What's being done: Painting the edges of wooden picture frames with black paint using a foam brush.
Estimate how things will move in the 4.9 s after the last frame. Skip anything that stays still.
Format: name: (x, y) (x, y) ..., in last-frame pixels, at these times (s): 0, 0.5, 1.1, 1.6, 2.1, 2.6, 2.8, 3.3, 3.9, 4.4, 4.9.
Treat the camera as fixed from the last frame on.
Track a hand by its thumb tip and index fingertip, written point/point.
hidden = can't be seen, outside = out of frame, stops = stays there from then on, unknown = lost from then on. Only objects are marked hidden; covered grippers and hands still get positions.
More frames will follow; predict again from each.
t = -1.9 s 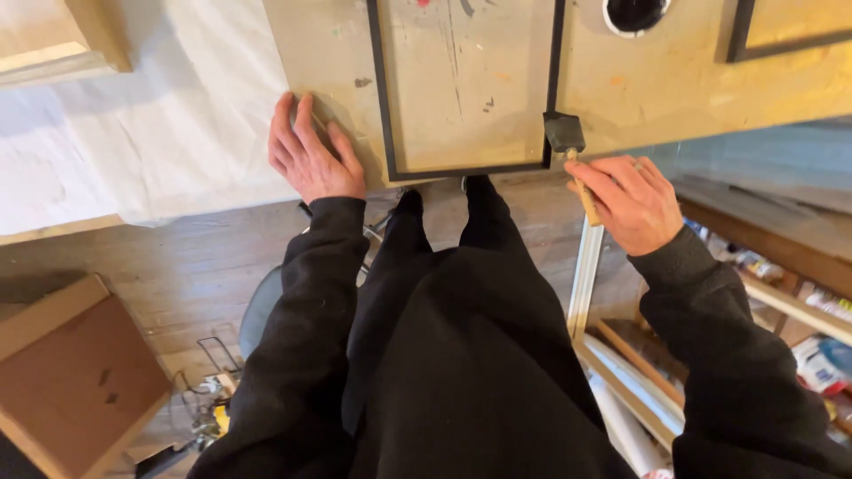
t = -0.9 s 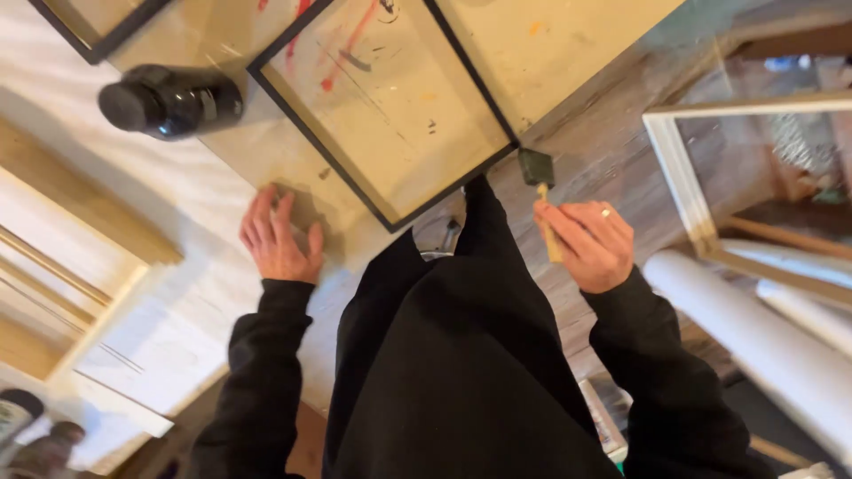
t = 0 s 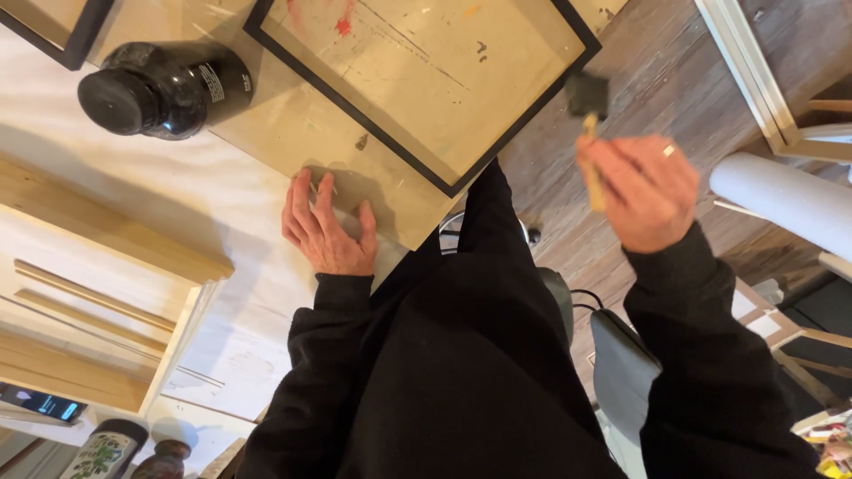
foam brush with wooden handle: (590, 133) (559, 165) (529, 195) (510, 209) (517, 205) (500, 224) (495, 214) (478, 229) (452, 254) (464, 250) (486, 228)
right hand: (585, 159)/(590, 141) (557, 183)/(558, 164) (530, 210)/(529, 195) (509, 227)/(505, 211) (515, 228)/(507, 212) (495, 243)/(491, 231) (495, 235)/(488, 220) (479, 246)/(473, 231) (459, 271)/(451, 254) (460, 265)/(459, 251) (480, 247)/(486, 230)

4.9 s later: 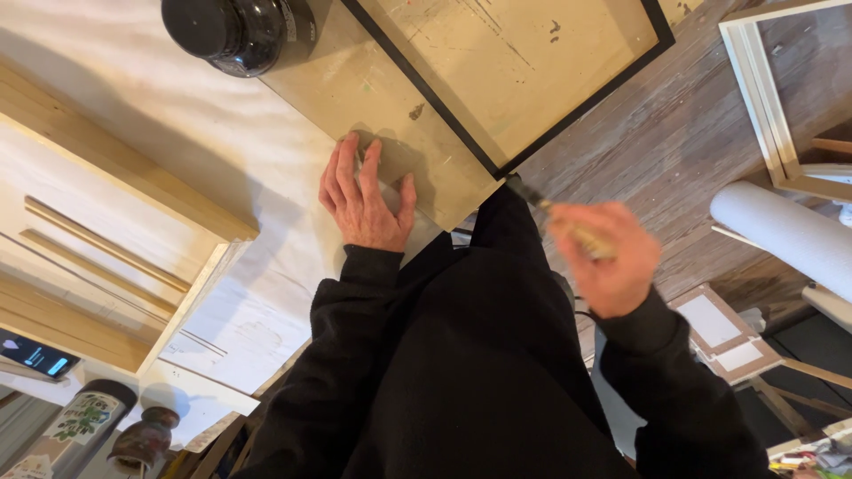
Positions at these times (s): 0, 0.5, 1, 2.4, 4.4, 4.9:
foam brush with wooden handle: (552, 212) (626, 146) (842, 16) outside (533, 128) (525, 100)
left hand: (408, 177)/(374, 144) (406, 179)/(374, 144) (405, 176)/(372, 143) (429, 172)/(408, 144) unknown
right hand: (543, 231)/(554, 213) (631, 146)/(633, 139) outside outside (528, 128)/(530, 120) (527, 103)/(529, 98)

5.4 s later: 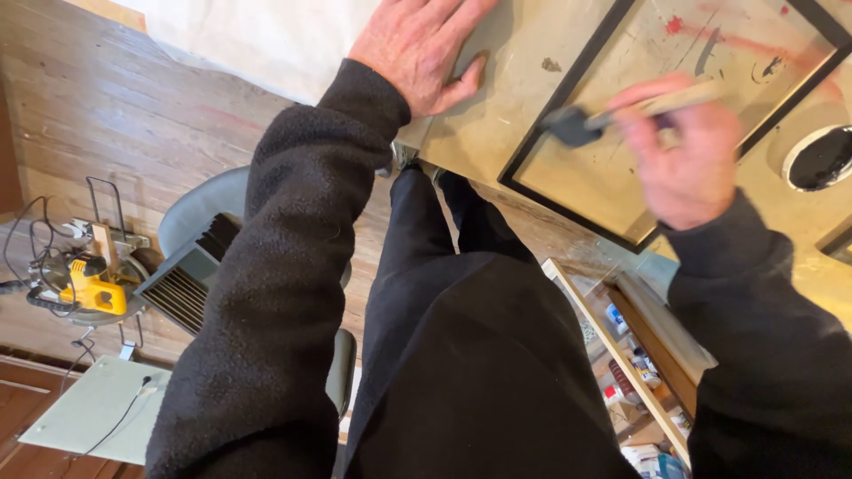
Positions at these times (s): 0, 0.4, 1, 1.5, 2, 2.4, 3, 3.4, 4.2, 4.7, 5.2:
foam brush with wooden handle: (618, 114) (580, 155) (657, 74) (697, 39) (708, 18) outside outside outside outside outside outside
left hand: (468, 52)/outside (462, 52)/outside (465, 51)/outside (467, 51)/outside (466, 54)/outside (464, 49)/outside (464, 43)/outside (462, 39)/outside stops
right hand: (621, 118)/(615, 114) (582, 153)/(584, 146) (656, 80)/(656, 76) (689, 47)/(682, 49) (704, 18)/(699, 16) outside outside outside outside outside outside

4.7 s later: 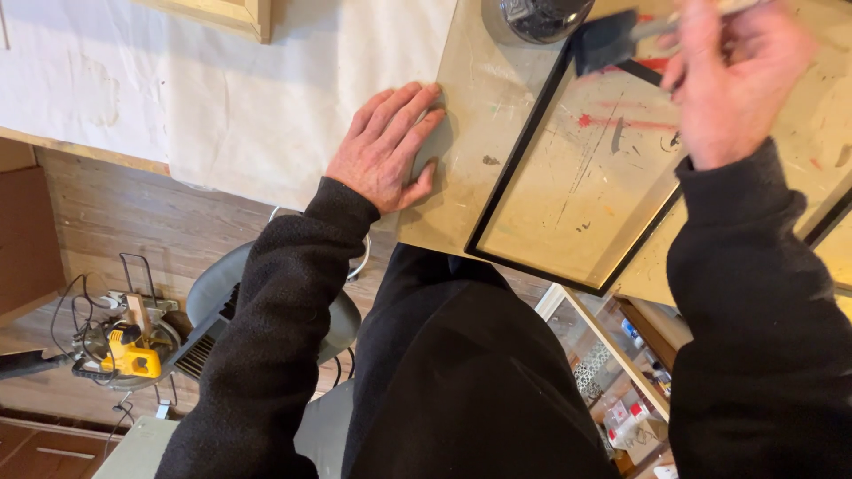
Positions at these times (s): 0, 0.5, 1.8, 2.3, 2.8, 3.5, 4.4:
foam brush with wooden handle: (663, 25) (641, 71) (529, 210) (498, 265) (489, 287) (662, 39) (707, 75)
right hand: (701, 3)/(686, 25) (638, 81)/(649, 68) (544, 221)/(531, 195) (530, 275)/(498, 256) (512, 304)/(486, 284) (702, 21)/(677, 48) (737, 62)/(725, 67)

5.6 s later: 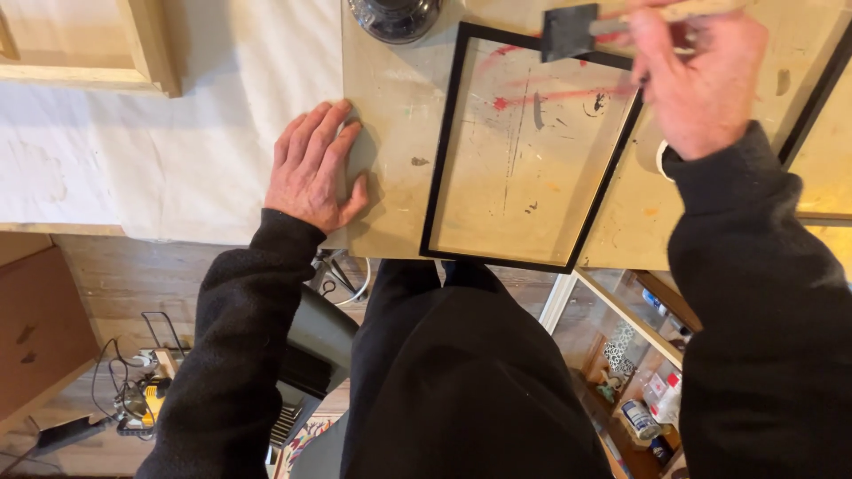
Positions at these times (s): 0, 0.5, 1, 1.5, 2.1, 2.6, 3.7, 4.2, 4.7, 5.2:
foam brush with wooden handle: (626, 23) (688, 25) (759, 39) (744, 41) (760, 48) (741, 42) (772, 51) (772, 37) outside (650, 36)
right hand: (650, 4)/(631, 11) (720, 7)/(696, 27) (780, 28)/(755, 42) (775, 30)/(751, 41) (789, 37)/(763, 53) (773, 32)/(749, 52) (792, 44)/(769, 48) (805, 40)/(779, 56) outside (673, 22)/(657, 32)

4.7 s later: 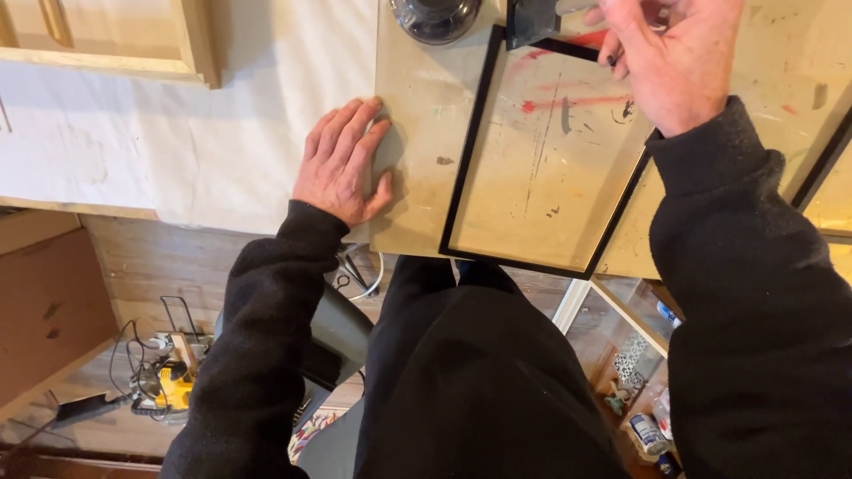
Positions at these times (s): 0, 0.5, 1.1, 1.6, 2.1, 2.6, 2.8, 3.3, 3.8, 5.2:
foam brush with wooden handle: (588, 3) (698, 43) (843, 78) outside (796, 297) (767, 262) (750, 239) (741, 251) (801, 336) (812, 231)
left hand: (382, 176)/(380, 122) (383, 175)/(384, 120) (382, 173)/(382, 120) (377, 172)/(378, 119) (369, 195)/(365, 171) (357, 247)/(355, 240) (360, 274)/(356, 263) (320, 293)/(316, 314) (389, 269)/(378, 276) (528, 355)/(541, 346)
right hand: outside/(601, 0) (724, 29)/(706, 38) outside/(843, 99) outside (800, 331)/(806, 300) (745, 298)/(752, 276) (734, 261)/(734, 249) (729, 275)/(705, 261) (781, 362)/(769, 334) (803, 267)/(804, 237)

